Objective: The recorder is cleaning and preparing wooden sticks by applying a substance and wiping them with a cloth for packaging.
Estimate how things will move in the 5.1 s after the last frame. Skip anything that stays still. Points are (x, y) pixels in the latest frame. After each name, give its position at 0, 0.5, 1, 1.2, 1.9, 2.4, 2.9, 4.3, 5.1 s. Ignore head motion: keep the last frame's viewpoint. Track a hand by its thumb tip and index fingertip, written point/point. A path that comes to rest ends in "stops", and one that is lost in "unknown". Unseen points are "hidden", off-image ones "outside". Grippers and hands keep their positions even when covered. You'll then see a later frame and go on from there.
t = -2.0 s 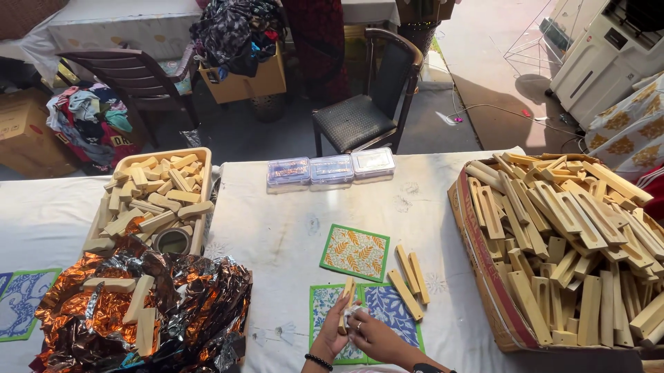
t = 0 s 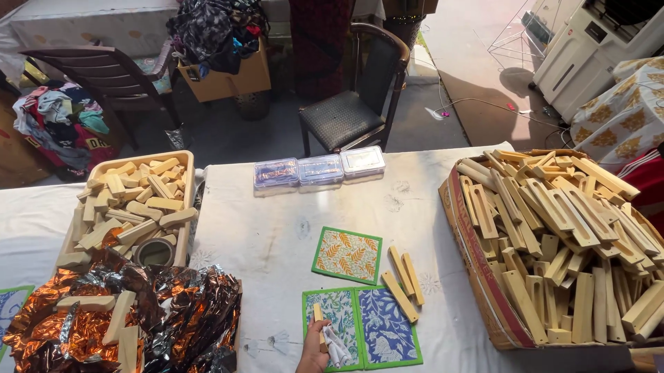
slotted wooden stick: (320, 324) (323, 325) (333, 322) (338, 304) (349, 302) (343, 311) (344, 314) (342, 316) (337, 316)
small white cloth: (336, 347) (337, 348) (336, 340) (341, 322) (343, 325) (340, 324) (346, 310) (348, 309) (342, 327)
left hand: (328, 321)/(321, 314) (331, 325)/(324, 313) (327, 316)/(338, 316) (335, 299)/(349, 292) (340, 300)/(356, 297) (337, 304)/(353, 301) (338, 306)/(349, 304) (337, 308)/(346, 308) (333, 310)/(342, 307)

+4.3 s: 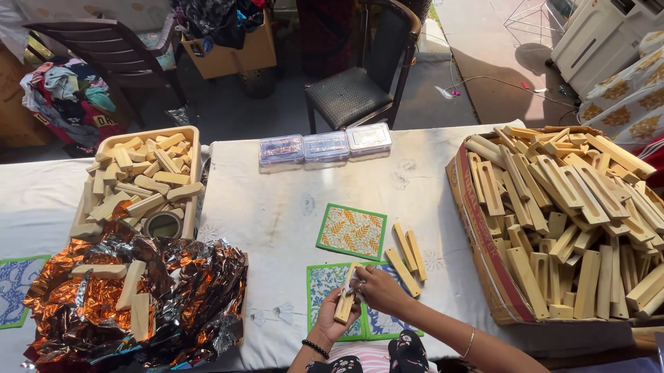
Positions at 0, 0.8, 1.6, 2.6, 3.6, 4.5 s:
slotted wooden stick: (348, 293) (343, 293) (344, 293) (344, 291) (341, 274) hidden
small white cloth: (354, 286) (347, 303) (339, 301) (351, 256) (339, 283) (351, 287)
left hand: (343, 286)/(351, 286) (338, 287)/(348, 285) (346, 285)/(360, 279) (341, 274)/(355, 273) (335, 265)/(347, 270) (356, 297)/(360, 289)
right hand: (358, 292)/(352, 284) (352, 313)/(348, 298) (354, 310)/(339, 286) (357, 277)/(344, 256) (353, 296)/(330, 283) (360, 293)/(348, 277)

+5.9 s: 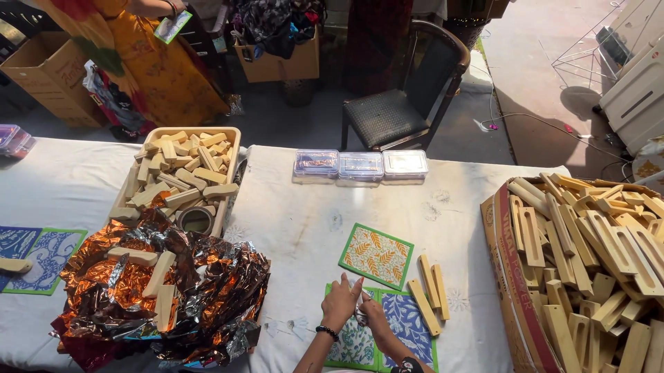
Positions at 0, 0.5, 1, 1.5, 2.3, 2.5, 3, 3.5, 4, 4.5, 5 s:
small white cloth: (360, 308) (359, 310) (360, 296) (359, 306) (347, 315) (371, 301) (370, 308) (369, 315) (356, 277) (358, 280) (353, 269)
left hand: (361, 279)/(343, 271) (365, 276)/(345, 275) (365, 273)/(351, 282) (368, 274)/(352, 282) (349, 280)/(336, 292) (353, 275)/(342, 288) (364, 279)/(351, 293) (365, 281)/(359, 295) (353, 249)/(346, 263) (364, 244)/(358, 256) (356, 237)/(349, 251)
right hand: (363, 297)/(358, 295) (362, 302)/(358, 291) (359, 303)/(354, 288) (359, 308)/(354, 292) (351, 328)/(346, 302) (361, 311)/(372, 291) unknown

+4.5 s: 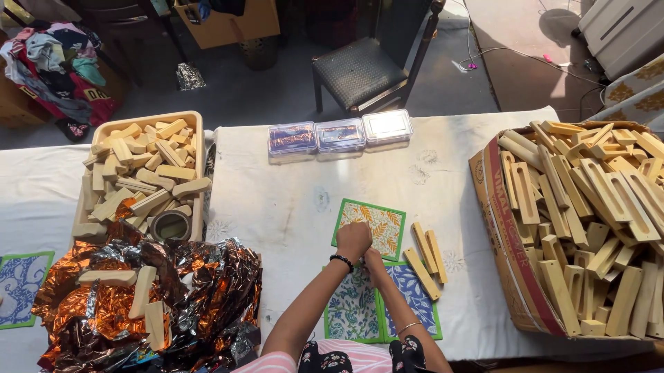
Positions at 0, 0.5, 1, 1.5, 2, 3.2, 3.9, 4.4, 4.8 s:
small white cloth: (363, 259) (357, 249) (353, 246) (362, 245) (371, 235) (362, 240) (362, 245) (359, 249) (361, 251)
left hand: (367, 224)/(362, 236) (357, 218)/(352, 233) (352, 219)/(345, 232) (361, 231)/(352, 242) (359, 216)/(344, 235) (334, 210)/(331, 227) (369, 252)/(373, 229) (342, 241)/(345, 229) (346, 241)/(342, 227)
right hand: (362, 245)/(359, 253) (360, 247)/(353, 239) (357, 247)/(352, 248) (359, 252)/(359, 252) (374, 239)/(372, 224) (359, 244)/(361, 228) (353, 247)/(353, 240) (360, 264)/(356, 245) (362, 263)/(359, 245)

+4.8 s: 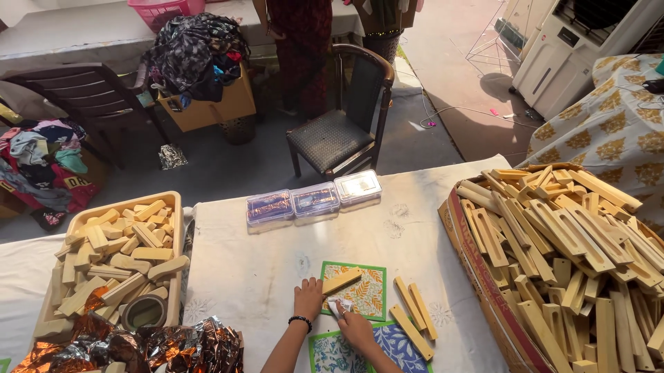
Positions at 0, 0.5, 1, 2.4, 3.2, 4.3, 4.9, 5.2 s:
slotted wooden stick: (340, 281) (329, 344) (333, 359) (338, 358) (340, 360) (336, 335) (323, 314) (325, 321)
small white cloth: (339, 306) (330, 342) (347, 353) (356, 340) (339, 331) (357, 306) (340, 327) (340, 314)
left hand: (324, 297)/(319, 283) (326, 359)/(316, 346) (338, 363)/(329, 359) (328, 348)/(342, 349) (328, 347)/(345, 347) (332, 317)/(349, 323) (322, 303)/(336, 305) (307, 305)/(327, 300)
right hand: (342, 319)/(337, 300) (333, 356)/(317, 337) (338, 365)/(332, 338) (362, 332)/(372, 313) (352, 346)/(342, 325) (354, 313)/(345, 303) (351, 335)/(342, 323) (346, 331)/(339, 317)

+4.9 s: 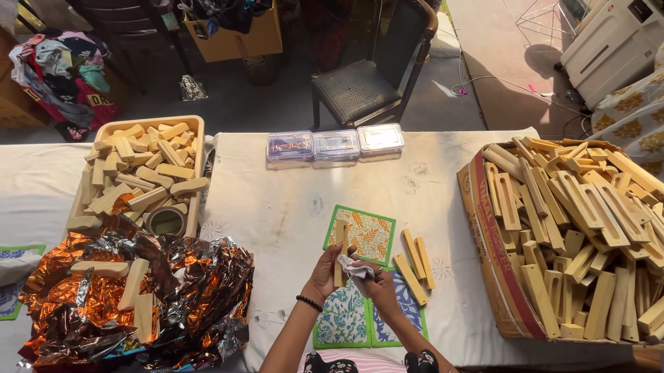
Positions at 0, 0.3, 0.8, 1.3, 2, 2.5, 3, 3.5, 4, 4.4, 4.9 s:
slotted wooden stick: (339, 253) (339, 261) (353, 284) (340, 253) (349, 265) (348, 263) (340, 261) (363, 295) (340, 268) (333, 273) (348, 293)
small white cloth: (354, 267) (357, 253) (344, 242) (345, 280) (354, 271) (353, 276) (345, 285) (351, 255) (345, 293) (361, 282) (344, 283)
left hand: (340, 243)/(352, 247) (325, 243)/(343, 243) (340, 254)/(351, 250) (329, 246)/(336, 240) (339, 258)/(353, 253) (340, 260)/(349, 254) (336, 256)/(350, 252) (351, 269)/(362, 269) (329, 257)/(339, 256) (323, 259)/(329, 252) (336, 267)/(349, 260)
right hand: (363, 276)/(356, 264) (361, 269)/(356, 255) (347, 233)/(354, 216) (346, 274)/(350, 259) (346, 268)/(357, 241) (348, 277)/(363, 255) (348, 276)/(342, 259) (355, 238)/(361, 223) (346, 279)/(342, 274) (364, 270)/(364, 251) (343, 247)/(347, 231)

